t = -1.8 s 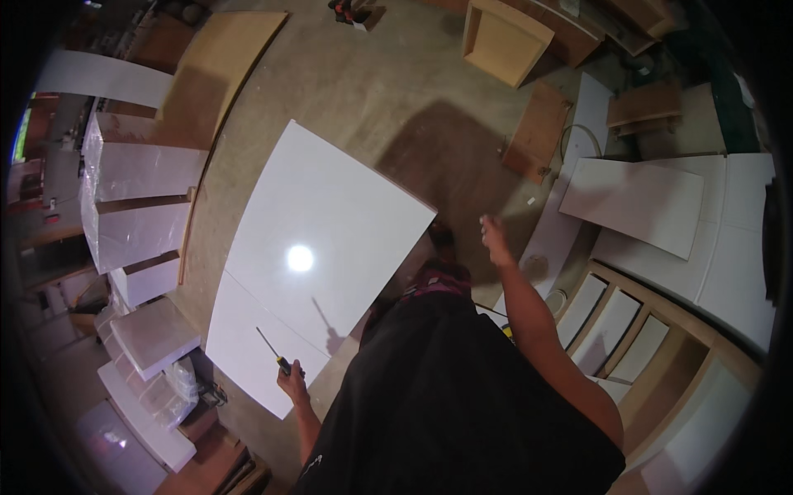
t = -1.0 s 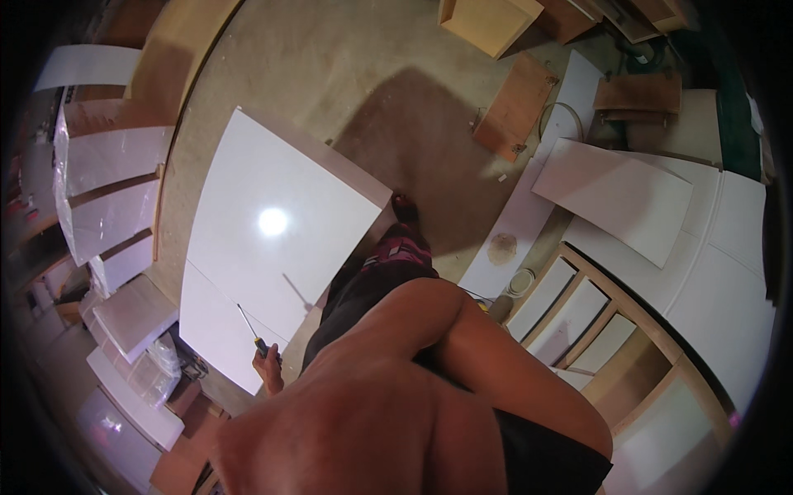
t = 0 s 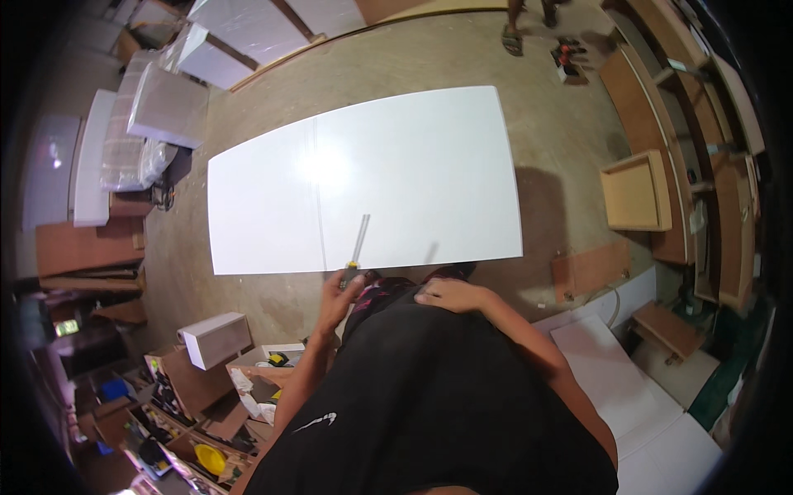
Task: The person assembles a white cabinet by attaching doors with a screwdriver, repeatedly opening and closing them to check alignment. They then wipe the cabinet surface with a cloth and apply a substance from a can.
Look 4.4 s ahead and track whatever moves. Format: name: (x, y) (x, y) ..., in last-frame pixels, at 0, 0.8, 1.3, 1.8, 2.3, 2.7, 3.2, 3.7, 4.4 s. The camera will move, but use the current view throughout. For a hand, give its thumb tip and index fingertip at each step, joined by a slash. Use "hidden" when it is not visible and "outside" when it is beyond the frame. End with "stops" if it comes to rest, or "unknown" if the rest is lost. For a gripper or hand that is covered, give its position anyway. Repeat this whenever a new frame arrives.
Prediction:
yellow and black screwdriver: (353, 264) (421, 262) (413, 216) (414, 215) (364, 208) (263, 203) (245, 186) stops
white cabinet door: (260, 202) (260, 202) (264, 209) (264, 208) (170, 205) (159, 218) (150, 226) stops
left hand: (360, 276)/(360, 277) (302, 279)/(308, 281) (294, 263)/(309, 265) (293, 265)/(309, 262) (150, 317)/(160, 300) (140, 311)/(136, 312) (124, 314)/(120, 310) (125, 303)/(118, 313) (118, 320)/(115, 315)
right hand: (420, 302)/(417, 292) (414, 256)/(414, 259) (405, 210)/(405, 216) (407, 212)/(404, 217) (355, 216)/(357, 216) (262, 211)/(271, 204) (249, 189)/(249, 184) (251, 187)/(249, 181) (249, 184)/(248, 177)

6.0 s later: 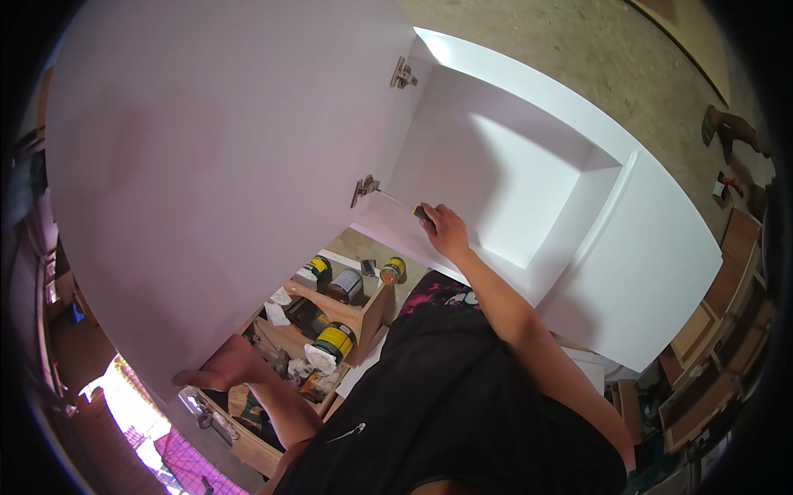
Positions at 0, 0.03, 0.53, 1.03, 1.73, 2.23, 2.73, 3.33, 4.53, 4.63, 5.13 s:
yellow and black screwdriver: (418, 210) (418, 209) (419, 203) (420, 201) (418, 202) (417, 201) (479, 229) (588, 355) (584, 357) (572, 339) (581, 348)
white cabinet door: (223, 161) (223, 160) (223, 159) (224, 159) (229, 158) (230, 153) (251, 148) (504, 189) (496, 169) stops
left hand: (173, 380)/(149, 332) (172, 380)/(149, 332) (173, 376)/(148, 333) (170, 374)/(148, 327) (173, 375)/(144, 323) (173, 378)/(147, 325) (216, 345)/(203, 336) (514, 330)/(537, 331) (514, 315)/(516, 298) (516, 335)/(528, 312) (513, 308)/(542, 295)
right hand: (424, 221)/(425, 206) (424, 220)/(425, 205) (427, 213)/(425, 197) (425, 210)/(423, 201) (422, 211)/(427, 205) (421, 200)/(425, 212) (483, 228)/(480, 240) (595, 361)/(580, 358) (581, 356)/(575, 354) (568, 340)/(558, 341) (572, 348)/(566, 349)

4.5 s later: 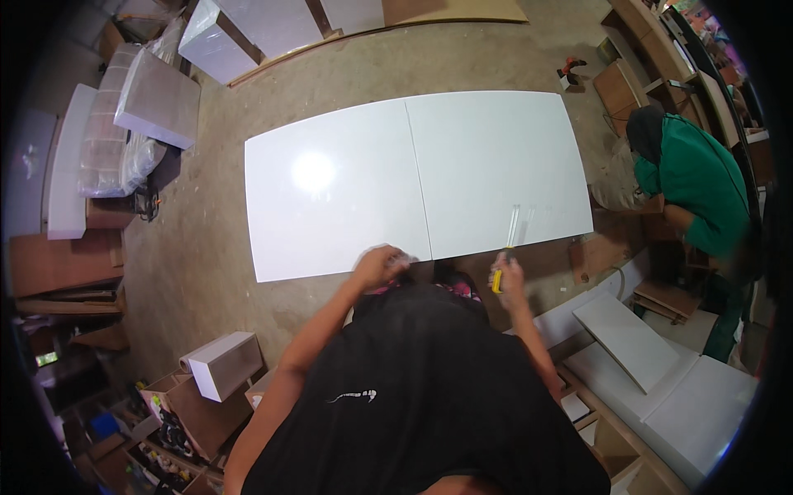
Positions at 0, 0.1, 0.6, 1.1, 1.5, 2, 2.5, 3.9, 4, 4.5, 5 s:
yellow and black screwdriver: (507, 255) (474, 248) (501, 254) (480, 234) (397, 222) (334, 221) (342, 211) (534, 210) stops
white cabinet door: (502, 173) (502, 173) (502, 173) (502, 173) (502, 173) (502, 173) (500, 172) (643, 158) stops
left hand: (405, 265)/(400, 256) (424, 281)/(421, 260) (416, 272)/(425, 243) (436, 278)/(441, 269) (401, 223)/(408, 223) (335, 218)/(343, 223) (347, 210)/(352, 216) (531, 210)/(535, 210) stops
right hand: (501, 254)/(498, 260) (469, 251)/(468, 261) (492, 260)/(492, 268) (481, 238)/(475, 248) (411, 236)/(408, 239) (458, 240)/(443, 260) (460, 241)/(446, 250) (701, 238)/(684, 235) stops

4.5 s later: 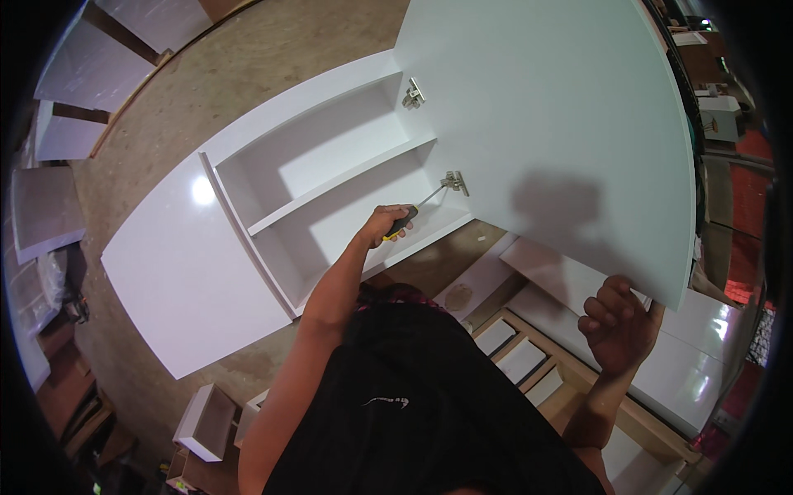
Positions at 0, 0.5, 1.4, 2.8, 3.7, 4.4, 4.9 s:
yellow and black screwdriver: (413, 210) (409, 208) (332, 276) (248, 377) (239, 373) (337, 420) (313, 421)
white cabinet door: (551, 139) (554, 136) (436, 171) (331, 194) (302, 199) stops
left hand: (405, 211)/(413, 209) (404, 210)/(409, 208) (326, 284)/(335, 279) (238, 390)/(240, 378) (239, 387)/(239, 384) (335, 425)/(339, 425) (309, 427)/(313, 426)
right hand: (656, 281)/(628, 288) (647, 301)/(620, 296) (512, 358)/(471, 357) (315, 298)/(317, 306) (296, 322)/(273, 298) (207, 219)/(197, 190) (259, 377)/(240, 370)

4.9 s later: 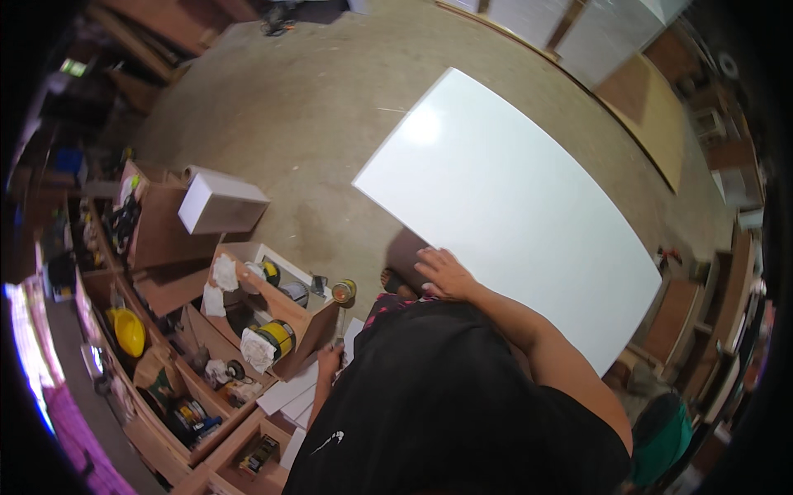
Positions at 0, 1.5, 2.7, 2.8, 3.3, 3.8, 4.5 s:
yellow and black screwdriver: (337, 343) (248, 114) (141, 170) (138, 180) (138, 198) stops
left hand: (343, 346)/(343, 348) (257, 121)/(255, 126) (151, 158)/(152, 172) (149, 171)/(147, 185) (149, 184)/(146, 199) (238, 92)/(250, 89) (261, 126)/(265, 127)
right hand: (425, 289)/(417, 265) (318, 115)/(332, 129) (192, 70)/(197, 69) (184, 82)/(188, 81) (185, 102)/(189, 101) (182, 125)/(188, 123) (223, 168)/(230, 170)

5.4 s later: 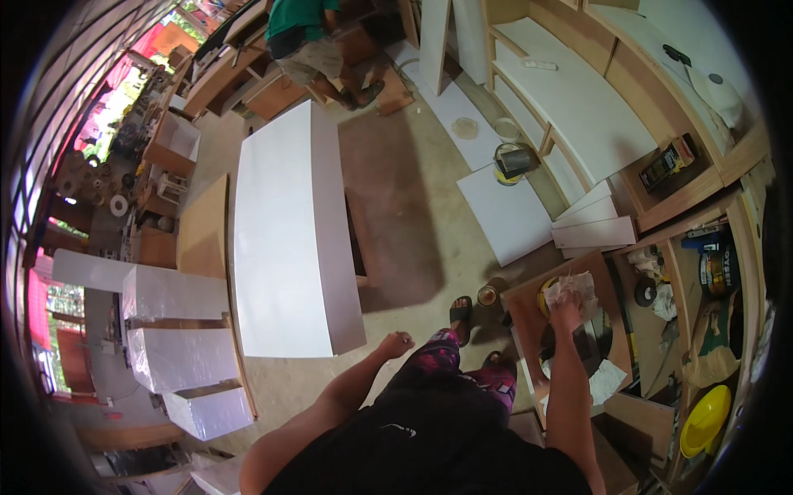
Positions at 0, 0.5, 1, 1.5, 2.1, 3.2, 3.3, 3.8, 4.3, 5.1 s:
stained white cloth: (571, 295) (578, 301) (607, 389) (605, 333) (572, 301) stops
crumpled white cloth: (559, 401) (559, 401) (559, 401) (559, 401) (559, 401) (559, 401) (559, 401) (559, 401) (561, 394) (433, 364)
black cordless blower: outside outside outside outside outside outside outside (426, 426) outside (324, 483)
left hand: (414, 344)/(409, 343) (478, 297)/(476, 295) (554, 327)/(569, 310) (527, 330)/(535, 315) (432, 311)/(430, 309) outside/(512, 489) outside (422, 467)/(415, 448) outside outside
right hand: (557, 305)/(565, 292) (581, 313)/(585, 307) (616, 412)/(621, 391) (594, 336)/(591, 333) (566, 474)/(570, 479) outside outside (485, 453)/(485, 438) (549, 387)/(561, 383) (444, 351)/(434, 348)

